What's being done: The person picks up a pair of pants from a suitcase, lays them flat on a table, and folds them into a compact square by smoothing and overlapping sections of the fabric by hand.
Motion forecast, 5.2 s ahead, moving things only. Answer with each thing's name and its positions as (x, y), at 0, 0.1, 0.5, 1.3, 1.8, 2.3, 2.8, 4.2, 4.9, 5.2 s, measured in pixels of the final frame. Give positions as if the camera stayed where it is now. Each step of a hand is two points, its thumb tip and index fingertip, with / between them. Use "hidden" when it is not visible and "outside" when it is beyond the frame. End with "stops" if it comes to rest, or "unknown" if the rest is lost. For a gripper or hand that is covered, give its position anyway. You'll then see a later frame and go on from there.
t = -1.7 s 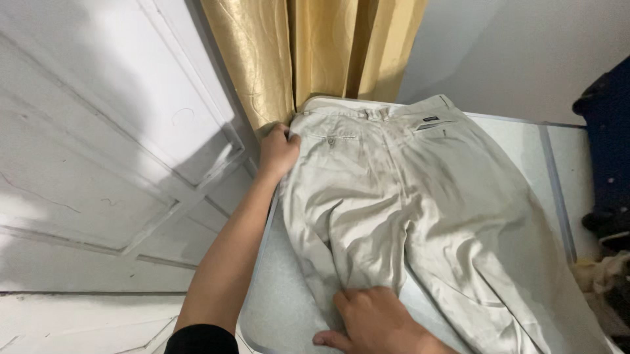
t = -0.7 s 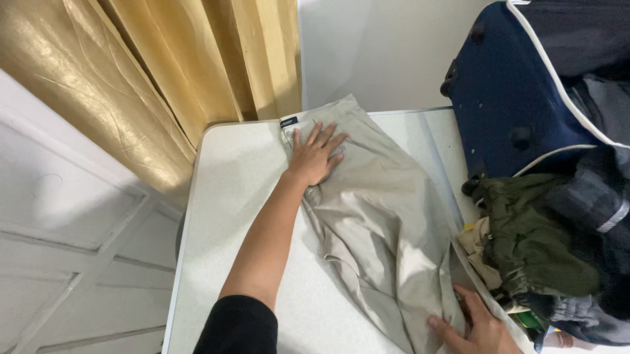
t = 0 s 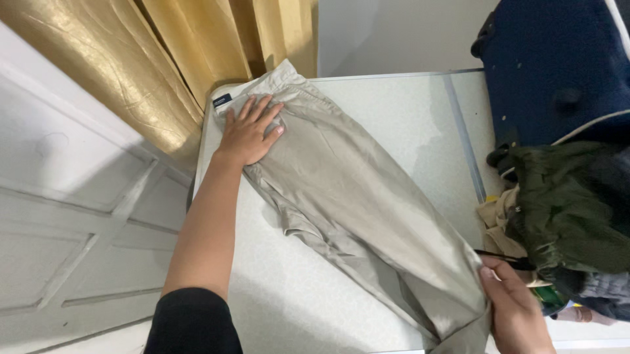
beige khaki pants: (354, 202) (347, 199) (343, 210) (340, 214) (358, 226) (386, 215) (386, 215) (393, 222) (367, 227) (366, 226)
left hand: (281, 130)/(278, 104) (277, 129)/(274, 103) (270, 127)/(266, 102) (268, 125)/(262, 97) (394, 209)/(399, 199) (539, 292)/(512, 291) (498, 277)/(500, 262) (453, 265)/(462, 243) (355, 282)/(356, 275) (339, 262)/(364, 242)
right hand: (486, 270)/(470, 264) (449, 309)/(452, 279) (532, 351)/(527, 322) outside outside (521, 349)/(542, 330) (618, 340)/outside outside (569, 353)/outside (557, 343)/(561, 349)

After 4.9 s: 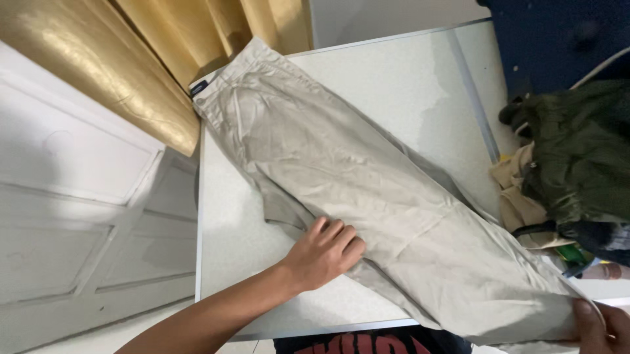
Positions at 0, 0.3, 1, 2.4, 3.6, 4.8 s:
beige khaki pants: (359, 197) (363, 194) (356, 200) (332, 192) (335, 185) (325, 189)
left hand: (353, 252)/(354, 245) (335, 234)/(357, 211) (295, 262)/(302, 257) (447, 202)/(459, 197) (477, 204)/(467, 190) (452, 211)/(457, 184)
right hand: (583, 305)/(584, 310) (570, 296)/(575, 302) (563, 293)/(572, 299) (574, 342)/(565, 331) outside outside

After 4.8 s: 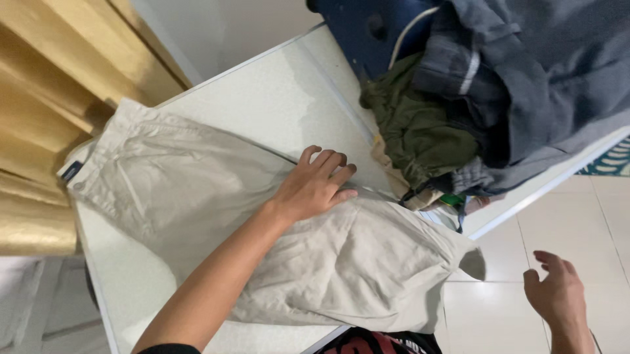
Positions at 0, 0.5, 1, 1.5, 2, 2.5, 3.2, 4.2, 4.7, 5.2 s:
left hand: (354, 196)/(350, 171) (198, 176)/(187, 147) (197, 178)/(176, 149) (194, 188)/(176, 156) (191, 187)/(172, 155) (189, 177)/(174, 151) (188, 182)/(171, 152) (177, 173)/(165, 151) (205, 195)/(196, 160) (232, 206)/(237, 175)
right hand: (537, 271)/(544, 258) (308, 276)/(296, 236) (346, 248)/(350, 215) (236, 216)/(221, 183) (247, 198)/(239, 162) (235, 213)/(216, 171) (231, 228)/(211, 192) (245, 197)/(234, 165) (249, 198)/(244, 160) (250, 198)/(243, 160)

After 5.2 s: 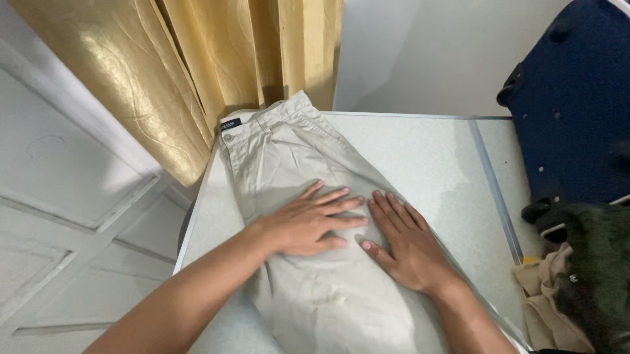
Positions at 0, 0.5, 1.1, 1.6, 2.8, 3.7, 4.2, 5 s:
left hand: (343, 239)/(361, 211) (349, 239)/(355, 200) (290, 255)/(286, 218) (272, 163)/(257, 135) (326, 134)/(332, 119) (343, 167)/(329, 130) (342, 164)/(329, 130) (339, 163)/(326, 128)
right hand: (364, 242)/(374, 201) (366, 244)/(375, 200) (367, 242)/(377, 202) (367, 242)/(376, 202) (370, 240)/(379, 201) (373, 227)/(392, 186) (386, 230)/(408, 196) (330, 297)/(316, 249)

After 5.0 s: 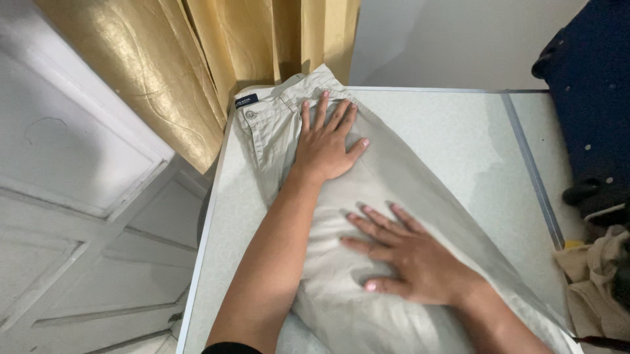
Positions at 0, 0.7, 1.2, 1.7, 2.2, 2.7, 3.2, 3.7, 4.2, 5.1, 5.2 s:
left hand: (367, 142)/(352, 104) (294, 107)/(273, 90) (296, 106)/(274, 90) (291, 102)/(270, 90) (293, 104)/(274, 90) stops
right hand: (366, 285)/(348, 235) (407, 213)/(414, 176) (343, 228)/(330, 184) (318, 186)/(309, 152) (328, 195)/(316, 159) (314, 201)/(304, 166) (310, 217)/(293, 186) (313, 216)/(300, 177) (321, 190)/(318, 147) (347, 168)/(348, 134) (345, 170)/(346, 133)

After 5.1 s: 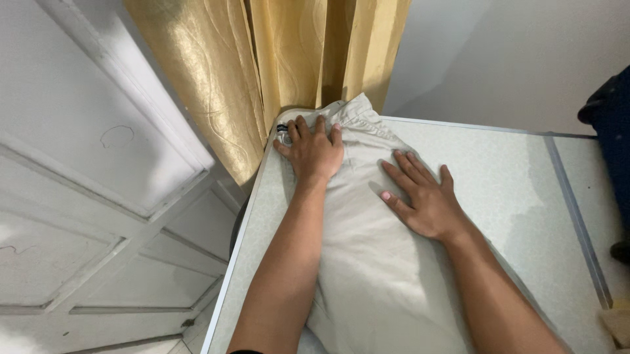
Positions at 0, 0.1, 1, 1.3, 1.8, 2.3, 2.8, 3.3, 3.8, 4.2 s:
left hand: (335, 127)/(318, 117) (334, 127)/(318, 118) (377, 145)/(359, 120) (353, 245)/(350, 204) (410, 283)/(408, 233) unknown
right hand: (382, 196)/(385, 163) (381, 198)/(384, 162) (381, 194)/(381, 163) (384, 193)/(382, 165) (386, 194)/(385, 166) (388, 193)/(386, 167) (391, 194)/(390, 167) (384, 234)/(400, 191) outside outside

